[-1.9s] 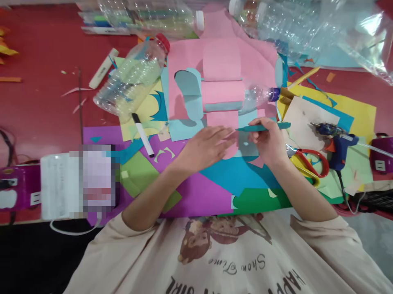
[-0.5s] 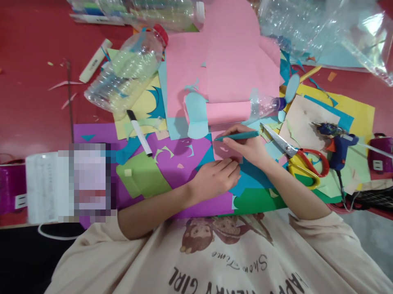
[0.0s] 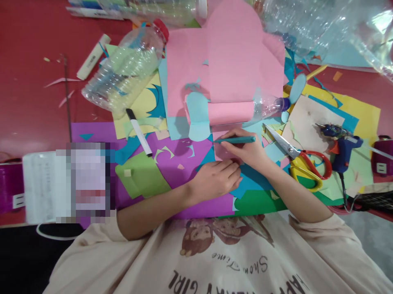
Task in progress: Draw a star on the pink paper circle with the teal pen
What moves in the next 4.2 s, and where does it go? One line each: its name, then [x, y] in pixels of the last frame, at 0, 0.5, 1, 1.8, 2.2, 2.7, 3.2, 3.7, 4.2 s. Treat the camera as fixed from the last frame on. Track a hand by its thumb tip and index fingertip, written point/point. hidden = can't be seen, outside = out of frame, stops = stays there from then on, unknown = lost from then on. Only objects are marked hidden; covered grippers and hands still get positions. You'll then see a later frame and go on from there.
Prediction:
teal pen: [236, 140] [237, 141] [244, 138] [260, 132] [264, 129] [286, 127] [264, 160] [270, 153] [268, 151]
left hand: [242, 177]/[238, 170] [241, 177]/[237, 171] [242, 176]/[238, 170] [241, 176]/[239, 170] [242, 176]/[239, 170] [233, 168]/[241, 166] [223, 151]/[229, 147] [225, 155]/[227, 132] [224, 156]/[228, 131]
right hand: [223, 143]/[221, 142] [226, 143]/[224, 144] [233, 140]/[233, 142] [245, 135]/[250, 139] [249, 134]/[254, 138] [262, 127]/[263, 132] [251, 160]/[246, 147] [262, 149]/[254, 143] [255, 145]/[255, 144]

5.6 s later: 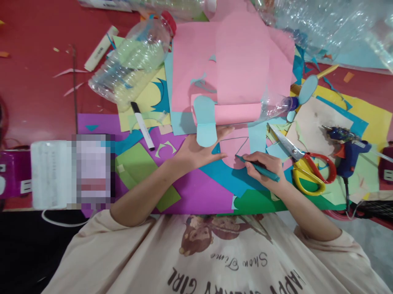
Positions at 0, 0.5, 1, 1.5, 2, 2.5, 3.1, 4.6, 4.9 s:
teal pen: [259, 167] [253, 175] [252, 178] [252, 179] [269, 155] [254, 140] [253, 139] [251, 152] [250, 156]
right hand: [245, 164]/[242, 163] [240, 173]/[235, 172] [238, 175]/[235, 175] [240, 178]/[231, 169] [263, 150]/[248, 144] [245, 136]/[243, 135] [243, 137]/[242, 135] [240, 147]/[241, 154] [239, 151]/[241, 160]

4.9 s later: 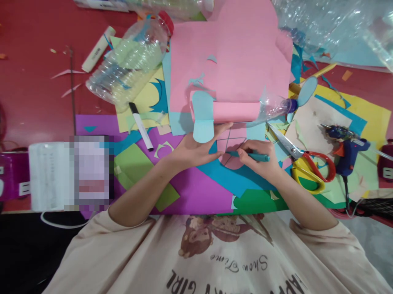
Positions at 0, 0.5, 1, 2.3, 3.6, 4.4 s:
teal pen: [249, 155] [248, 162] [256, 141] [257, 144] [266, 151] [265, 152]
right hand: [238, 150]/[240, 160] [235, 157]/[243, 168] [248, 138]/[244, 136] [249, 138]/[245, 143] [257, 149]/[260, 157] [257, 151]/[262, 159]

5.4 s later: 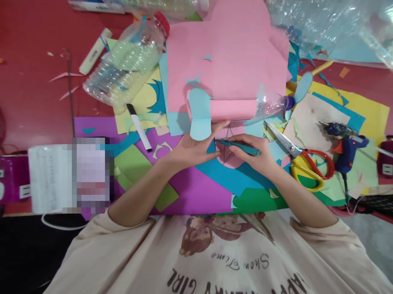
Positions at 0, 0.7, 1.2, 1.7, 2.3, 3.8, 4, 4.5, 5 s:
teal pen: [239, 147] [238, 148] [247, 150] [254, 151] [261, 151] [252, 142] [251, 143] [248, 143] [248, 145]
plastic bottle airplane with pink paper wings: [236, 109] [236, 109] [237, 109] [236, 110] [236, 109] [236, 92] [235, 91] [236, 93] [236, 96]
left hand: [221, 151]/[226, 122] [223, 151]/[226, 122] [225, 153]/[226, 122] [224, 152]/[226, 122] [224, 152]/[227, 123] [226, 147]/[228, 120] [225, 144]/[228, 123] [219, 141]/[227, 121] [217, 140]/[226, 121]
right hand: [230, 148]/[225, 143] [231, 148]/[224, 145] [236, 149]/[232, 150] [242, 147]/[241, 155] [249, 149]/[255, 158] [241, 137]/[236, 137] [237, 140]/[236, 139] [236, 142]/[234, 139] [234, 142]/[233, 143]

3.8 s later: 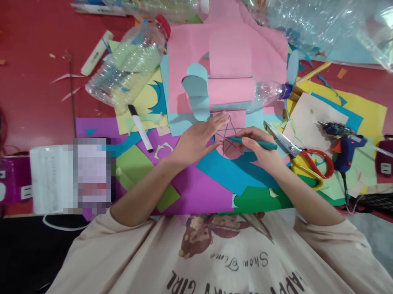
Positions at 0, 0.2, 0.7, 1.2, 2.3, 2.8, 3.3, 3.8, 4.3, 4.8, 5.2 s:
teal pen: [252, 142] [251, 142] [248, 143] [248, 144] [248, 149] [248, 152] [248, 145] stops
left hand: [227, 147]/[228, 120] [226, 144]/[228, 123] [220, 141]/[227, 121] stops
right hand: [241, 137]/[237, 137] [237, 140]/[236, 139] [236, 141]/[234, 139] [234, 142]/[233, 143] [232, 147]/[234, 153] [231, 153]/[232, 158] [234, 144]/[232, 142] [235, 144]/[233, 145] [235, 148]/[235, 153] [237, 142]/[233, 142] [235, 144]/[233, 145]

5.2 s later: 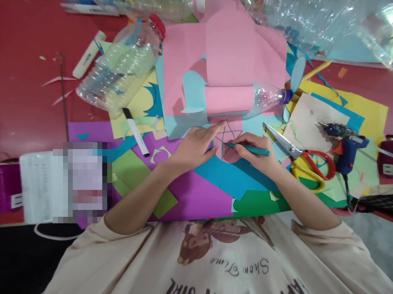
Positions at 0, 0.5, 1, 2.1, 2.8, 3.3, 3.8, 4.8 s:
right hand: [234, 147]/[232, 148] [234, 153]/[234, 158] [237, 144]/[235, 148] [238, 144]/[237, 148] [237, 150]/[238, 155] [236, 147]/[234, 151] [239, 144]/[237, 149] [238, 144]/[238, 150]

